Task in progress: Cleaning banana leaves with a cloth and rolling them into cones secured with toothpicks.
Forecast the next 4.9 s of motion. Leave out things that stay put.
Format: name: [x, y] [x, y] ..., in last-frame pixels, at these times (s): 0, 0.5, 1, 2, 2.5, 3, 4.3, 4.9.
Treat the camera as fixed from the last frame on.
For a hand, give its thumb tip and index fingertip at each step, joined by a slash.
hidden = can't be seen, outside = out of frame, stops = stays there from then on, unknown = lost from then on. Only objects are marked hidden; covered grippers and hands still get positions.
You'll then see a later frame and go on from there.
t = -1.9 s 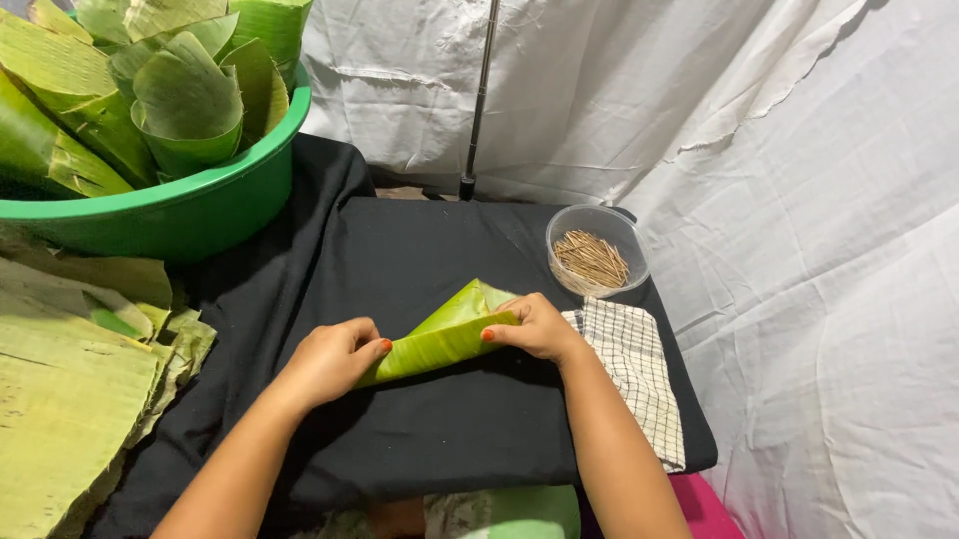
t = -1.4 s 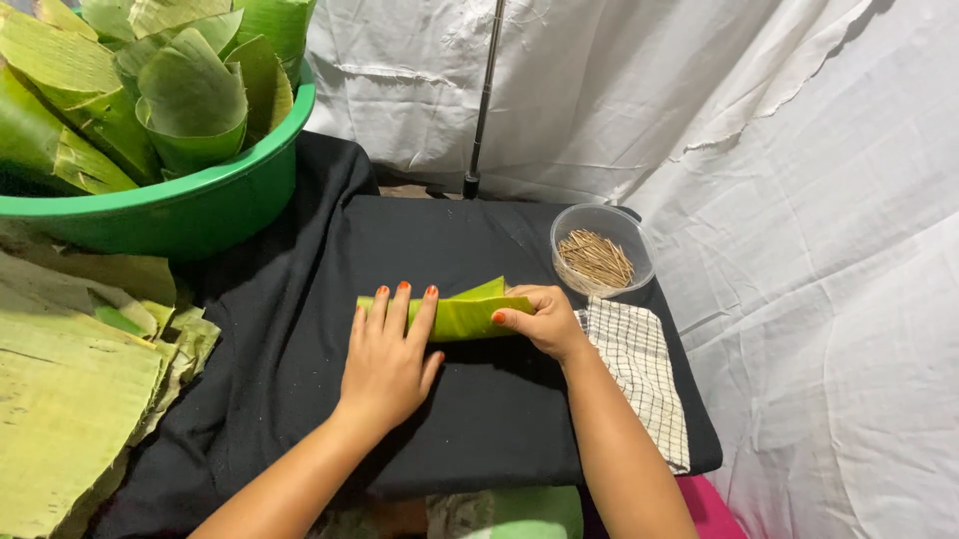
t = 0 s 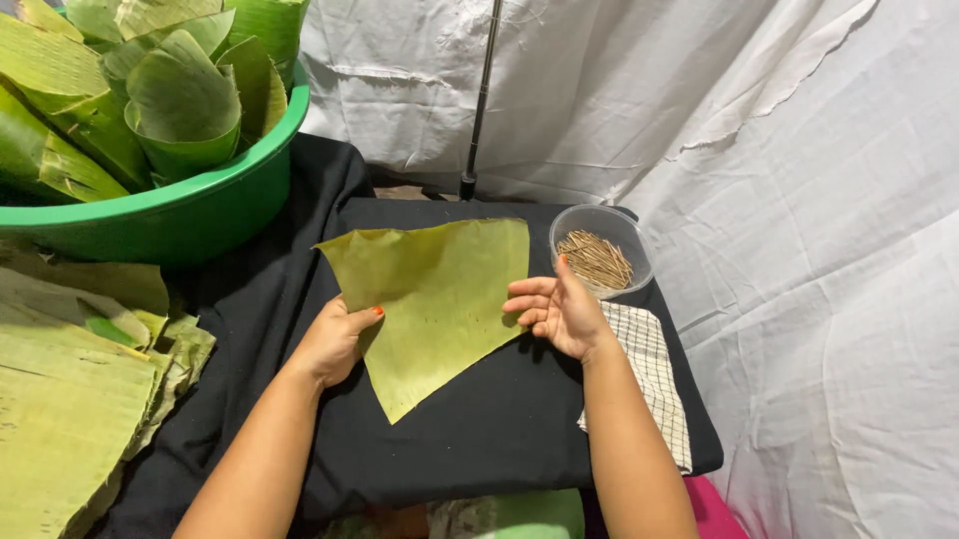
green banana leaf piece: [432, 299] [428, 322] [414, 340] [455, 320] [455, 338] [457, 334] [443, 302] [474, 312]
left hand: [379, 311]/[386, 293] [380, 317]/[394, 311] [389, 336]/[394, 336] [393, 330]/[392, 297] [376, 309]/[380, 290] [365, 295]/[376, 284] [331, 285]/[342, 262] [414, 343]/[418, 310]
right hand: [566, 255]/[514, 287] [567, 259]/[509, 311] [528, 283]/[506, 312] [556, 257]/[526, 260] [558, 256]/[499, 274] [484, 319]/[490, 311] [482, 326]/[478, 312] [500, 336]/[507, 320]

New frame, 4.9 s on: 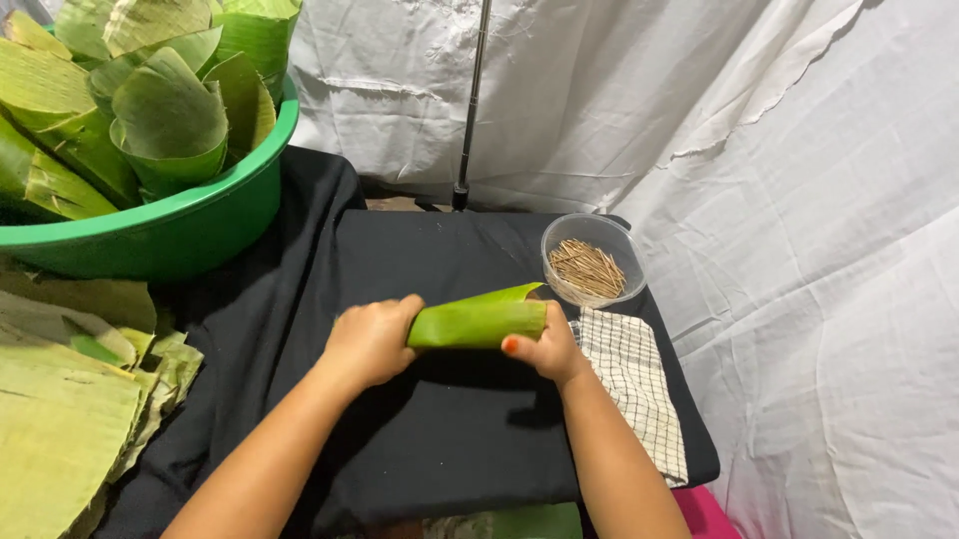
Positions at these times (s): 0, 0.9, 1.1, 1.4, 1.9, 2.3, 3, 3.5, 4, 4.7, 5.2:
green banana leaf piece: [468, 322] [476, 314] [480, 313] [489, 306] [499, 281] [502, 299] [497, 314] [488, 320] [489, 321] [467, 304] [446, 320]
left hand: [408, 354]/[411, 321] [426, 382]/[428, 349] [436, 376]/[430, 344] [452, 354]/[417, 309] [423, 303]/[440, 290] [426, 353]/[437, 303] [438, 375]/[449, 362] [443, 368]/[440, 360] [443, 374]/[444, 362] [428, 320]/[425, 286] [366, 308]/[355, 279]
right hand: [494, 347]/[501, 330] [513, 333]/[502, 337] [503, 330]/[506, 336] [516, 319]/[519, 324] [545, 291]/[546, 300] [518, 321]/[528, 332] [533, 341]/[545, 285] [517, 347]/[533, 335] [522, 349]/[533, 337] [536, 307]/[532, 254] [537, 314]/[533, 270]

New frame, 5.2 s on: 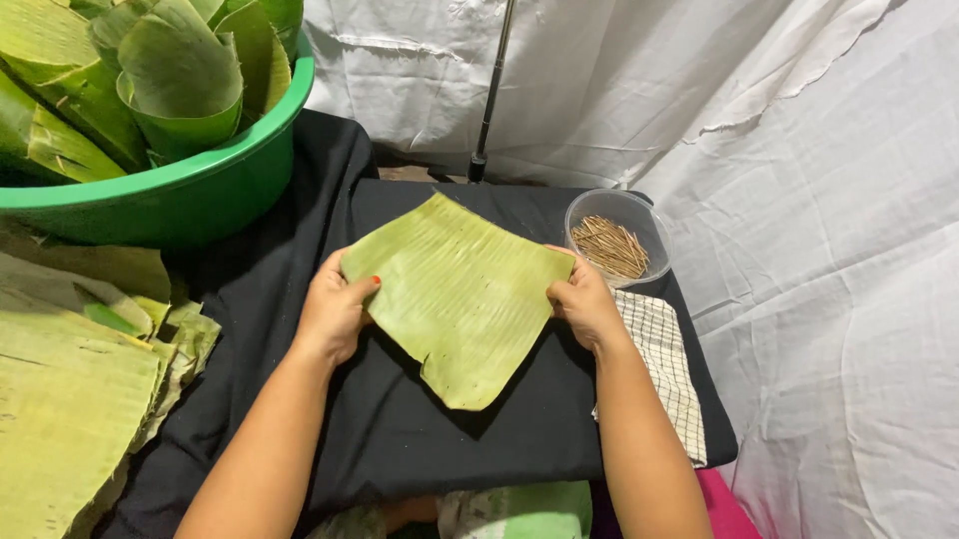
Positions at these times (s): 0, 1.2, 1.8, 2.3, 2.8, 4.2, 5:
green banana leaf piece: [457, 296] [470, 298] [462, 318] [460, 355] [478, 332] [458, 300] [445, 271]
left hand: [376, 281]/[366, 251] [384, 285]/[392, 263] [364, 260]/[388, 264] [391, 305]/[402, 289] [395, 293]/[404, 264] [381, 290]/[368, 238] [312, 238]/[330, 233]
right hand: [551, 294]/[548, 249] [548, 273]/[552, 243] [538, 298]/[535, 264] [541, 284]/[526, 262] [529, 296]/[532, 268] [506, 304]/[493, 260] [484, 320]/[475, 300]

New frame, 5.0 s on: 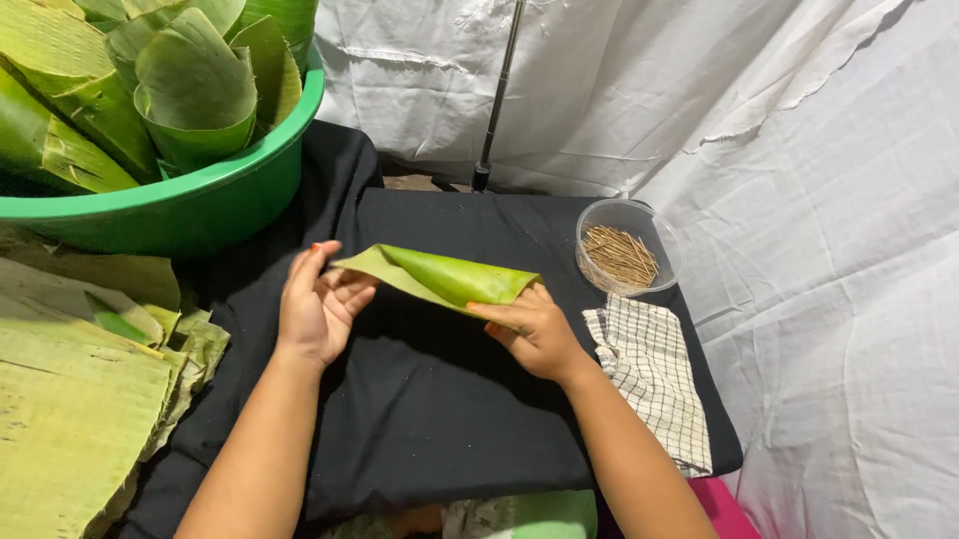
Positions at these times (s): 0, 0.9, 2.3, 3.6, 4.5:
green banana leaf piece: [447, 280] [472, 325] [472, 212] [355, 191] [459, 160]
left hand: [315, 249]/[333, 243] [454, 288]/[458, 285] [490, 292]/[469, 286] [384, 238]/[407, 237] [469, 269]/[468, 244]
right hand: [486, 328]/[476, 308] [495, 392]/[495, 363] [567, 227]/[582, 191] [429, 305]/[436, 290] [469, 279]/[486, 283]

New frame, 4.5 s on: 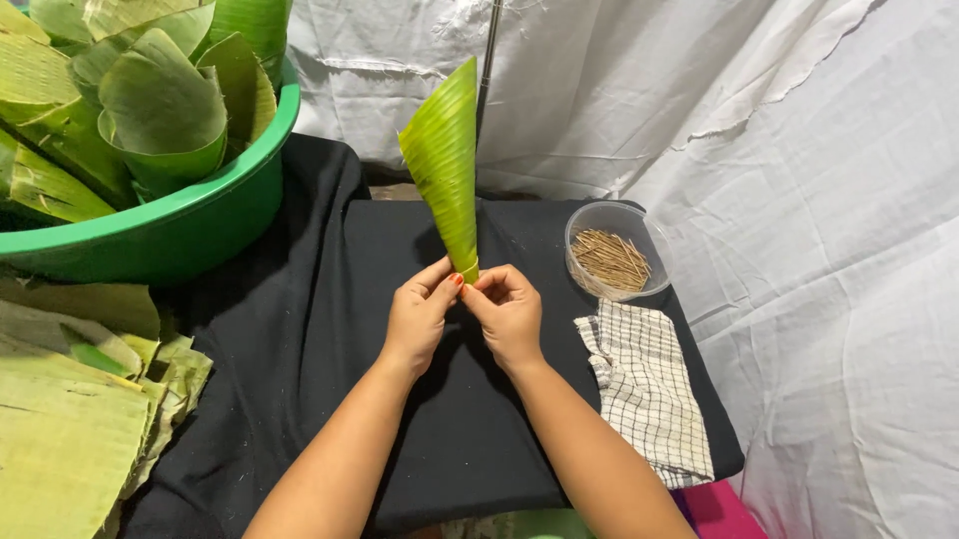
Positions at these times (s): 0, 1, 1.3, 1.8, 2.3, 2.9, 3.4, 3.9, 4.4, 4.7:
green banana leaf piece: [447, 168] [462, 167] [539, 140] [552, 185] [548, 185] [548, 182] [548, 182] [545, 177] [537, 178] [535, 176]
left hand: [460, 278]/[459, 252] [471, 275]/[470, 259] [551, 243]/[546, 228] [558, 271]/[554, 257] stops
right hand: [460, 288]/[478, 291] [509, 256]/[515, 262] [641, 209]/[643, 214] [604, 278]/[607, 275] [594, 278]/[598, 275] [612, 264]/[608, 264] [608, 275]/[624, 268] [613, 259]/[622, 261] [597, 260]/[601, 250] [583, 264]/[587, 258]

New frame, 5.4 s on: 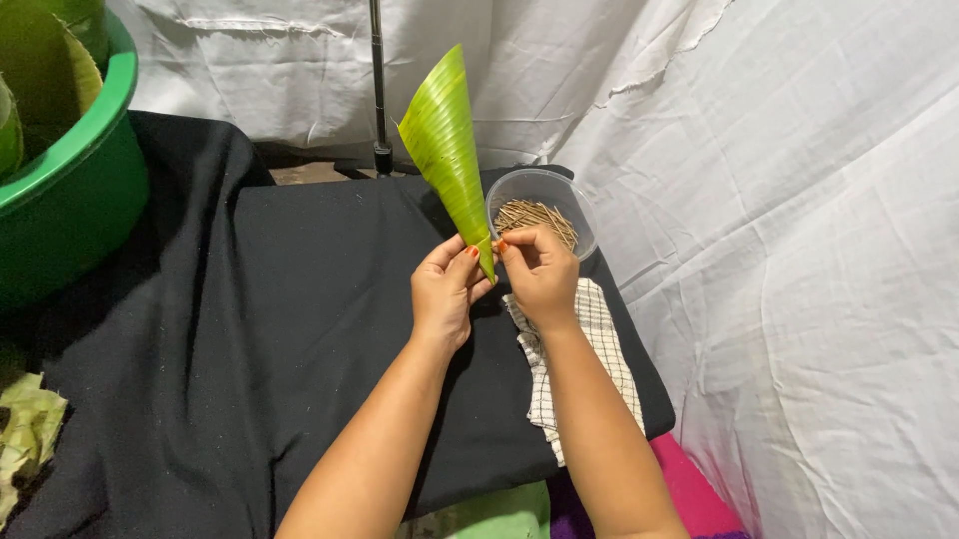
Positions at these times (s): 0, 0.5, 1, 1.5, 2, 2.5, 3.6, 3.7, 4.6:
green banana leaf piece: [447, 153] [462, 157] [483, 150] [483, 144] [488, 142] [495, 144] [581, 191] [580, 188] [561, 242]
left hand: [473, 251]/[469, 237] [479, 252]/[475, 236] [493, 258]/[488, 233] [491, 260]/[487, 233] [490, 259]/[485, 229] [492, 264]/[487, 227] [508, 298]/[518, 262] [521, 312]/[527, 265] [491, 345]/[504, 339]
right hand: [502, 244]/[502, 241] [504, 242]/[501, 239] [513, 243]/[522, 240] [507, 249]/[518, 246] [508, 243]/[515, 240] [510, 243]/[515, 244] [532, 235]/[552, 211] [531, 234]/[554, 212] [534, 259]/[533, 215]

